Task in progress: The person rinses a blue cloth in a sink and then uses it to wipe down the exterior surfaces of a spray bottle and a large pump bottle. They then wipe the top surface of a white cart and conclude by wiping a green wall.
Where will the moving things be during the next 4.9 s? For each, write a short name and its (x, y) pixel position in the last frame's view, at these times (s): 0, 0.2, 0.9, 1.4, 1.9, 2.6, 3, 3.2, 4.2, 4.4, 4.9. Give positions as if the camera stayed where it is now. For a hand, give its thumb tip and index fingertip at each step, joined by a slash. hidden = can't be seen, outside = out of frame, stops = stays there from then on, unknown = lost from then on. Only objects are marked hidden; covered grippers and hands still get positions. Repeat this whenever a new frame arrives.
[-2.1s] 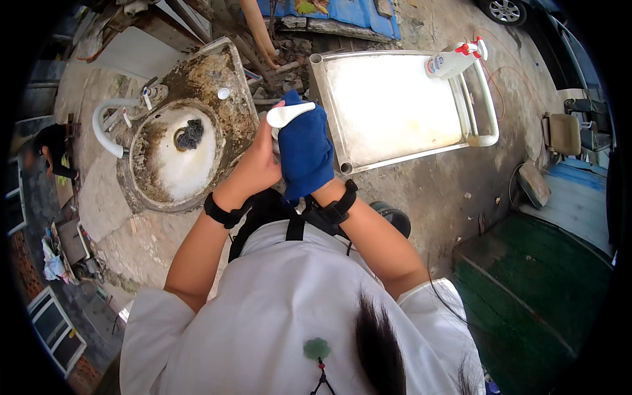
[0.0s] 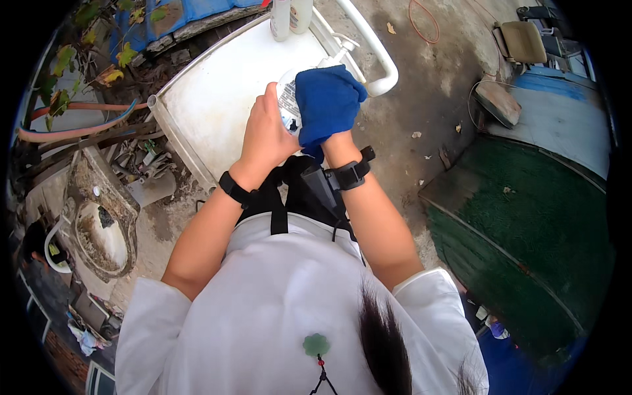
blue cloth: (327, 103) (337, 84) (399, 62) (347, 56) (309, 87) (334, 109) (324, 93) (336, 78) (355, 82) (340, 89) (333, 87)
large white pump bottle: (291, 99) (294, 94) (355, 68) (301, 62) (268, 56) (304, 64) (268, 47) (273, 53) (311, 104) (290, 102) (299, 92)
left hand: (299, 129)/(276, 83) (308, 121)/(275, 74) (367, 84)/(344, 59) (317, 91)/(296, 66) (281, 89)/(263, 66) (307, 96)/(277, 14) outside (298, 26)/(286, 4) (338, 106)/(324, 65) (316, 60)/(316, 67) (238, 23)/(259, 57)
right hand: (298, 98)/(305, 89) (300, 78)/(302, 70) (366, 42)/(363, 38) (319, 57)/(319, 50) (276, 76)/(284, 65) (297, 85)/(297, 58) (302, 68)/(304, 45) (305, 47)/(312, 19) (312, 68)/(310, 45) (305, 65)/(309, 66) (302, 90)/(301, 84)

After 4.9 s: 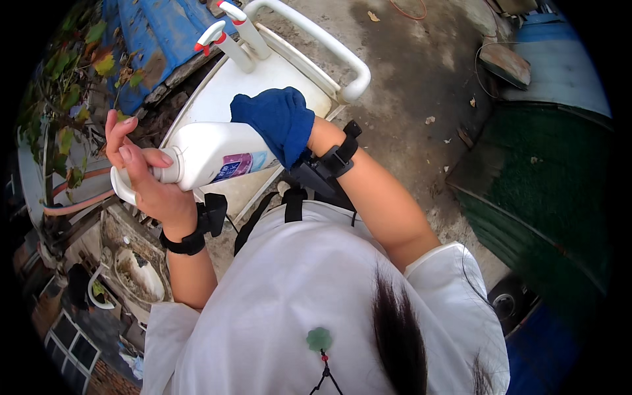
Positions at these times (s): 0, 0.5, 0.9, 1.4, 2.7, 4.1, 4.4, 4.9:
blue cloth: (278, 118) (295, 139) (323, 131) (329, 134) (228, 159) (238, 158) (231, 197) (281, 147)
large white pump bottle: (222, 153) (240, 110) (206, 87) (214, 70) stops
left hand: (128, 149)/(165, 151) (169, 122)/(195, 130) (177, 79)/(181, 79) (201, 58)/(193, 58) (210, 127)/(205, 114) (238, 165)/(237, 146) (223, 194)/(207, 190) (306, 137)/(306, 124)
right hand: (247, 135)/(247, 127) (266, 135)/(262, 128) (305, 124)/(315, 127) (316, 134)/(322, 134) (245, 174)/(245, 172) (262, 183)/(261, 182) (250, 205)/(250, 204) (320, 168)/(319, 160)

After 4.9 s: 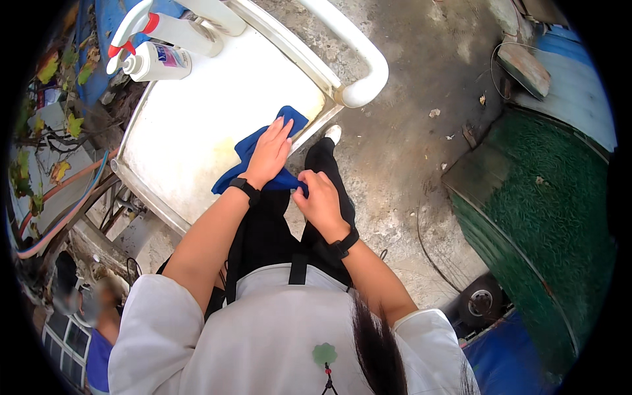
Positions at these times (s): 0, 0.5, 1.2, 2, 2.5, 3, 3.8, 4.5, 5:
blue cloth: (255, 158) (359, 79) (491, 72) (565, 199) (538, 219) (549, 230) (584, 296) (576, 291) (551, 271)
left hand: (289, 143)/(290, 125) (311, 80)/(308, 60) (479, 5)/outside (580, 170)/(579, 158) (516, 169)/(517, 159) (545, 205)/(543, 202) unknown
right hand: (304, 190)/(303, 180) (418, 88)/(424, 80) (509, 107)/(513, 99) (562, 228)/(560, 221) (542, 219)/(541, 215) (554, 253)/(554, 252) unknown

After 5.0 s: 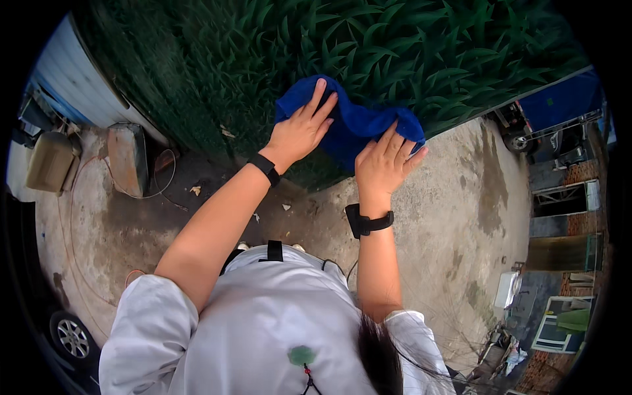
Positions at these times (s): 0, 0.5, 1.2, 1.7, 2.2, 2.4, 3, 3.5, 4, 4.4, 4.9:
blue cloth: (352, 124) (415, 71) (346, 35) (283, 64) outside (236, 41) (195, 21) outside (197, 70) (248, 18) (249, 131)
left hand: (333, 120)/(335, 91) (359, 2)/outside (296, 29)/outside (263, 65)/(257, 39) (248, 9)/outside (222, 36)/(212, 14) (197, 35)/(192, 14) unknown
right hand: (381, 137)/(402, 116) (440, 42)/(497, 37) (385, 72)/(429, 58) (308, 74)/(356, 55) outside (271, 26)/outside (202, 29)/outside unknown

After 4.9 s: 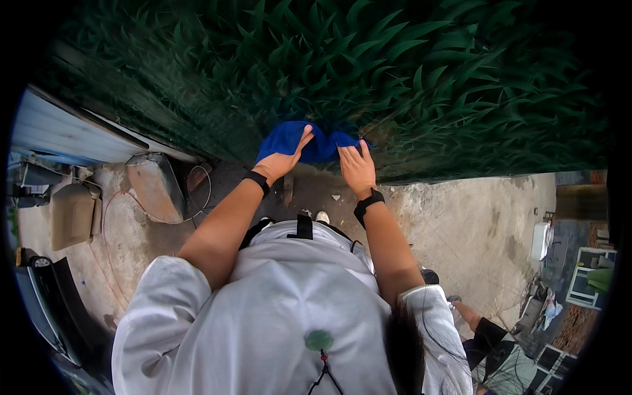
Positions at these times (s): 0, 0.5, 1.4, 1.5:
blue cloth: (311, 145) (307, 81) (387, 113) (384, 112)
left hand: (300, 143)/(314, 128) (304, 23)/outside (374, 121)/(385, 107) (376, 121)/(384, 107)
right hand: (344, 161)/(341, 144) (358, 50)/(374, 2) (396, 126)/(419, 100) (394, 126)/(415, 100)

